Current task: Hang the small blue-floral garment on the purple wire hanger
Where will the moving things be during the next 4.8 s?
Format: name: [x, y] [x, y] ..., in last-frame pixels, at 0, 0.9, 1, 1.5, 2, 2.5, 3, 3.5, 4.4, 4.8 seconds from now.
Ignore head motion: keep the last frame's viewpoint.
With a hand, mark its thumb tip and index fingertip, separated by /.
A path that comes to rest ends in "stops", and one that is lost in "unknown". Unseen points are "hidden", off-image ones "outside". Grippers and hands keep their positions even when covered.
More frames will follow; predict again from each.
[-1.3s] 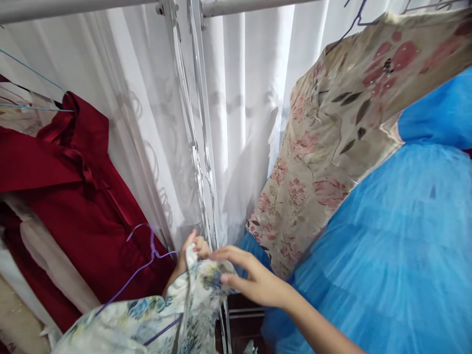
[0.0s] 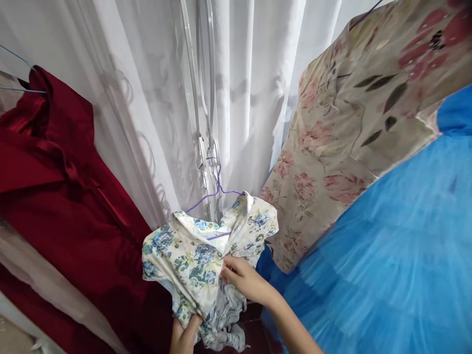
small blue-floral garment: [206, 270] [233, 265] [234, 265] [221, 253] [238, 247] [265, 237] [254, 250] [260, 242] [274, 284] [234, 302]
left hand: [190, 307]/[184, 301] [237, 293]/[238, 300] [232, 286]/[232, 284] [217, 205]/[220, 205] [163, 230]/[166, 230] [194, 271]/[198, 265] [215, 283]/[218, 278] [282, 252]/[282, 258] [264, 250]/[260, 263] [171, 319]/[181, 313]
right hand: [222, 270]/[226, 281] [230, 203]/[222, 211] [230, 207]/[223, 215] [227, 216]/[224, 225] [225, 249]/[224, 262] [261, 244]/[259, 255] [267, 250]/[265, 261] [283, 256]/[272, 247] [281, 259]/[274, 255] [258, 270]/[257, 268]

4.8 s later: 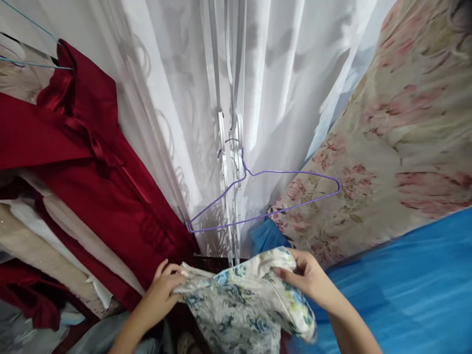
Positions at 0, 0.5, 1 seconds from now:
small blue-floral garment: [243, 300] [211, 260] [218, 251]
left hand: [181, 296]/[190, 294] [178, 233]/[166, 240] [175, 232]/[169, 231]
right hand: [276, 277]/[276, 274] [257, 220]/[265, 229] [251, 227]/[265, 241]

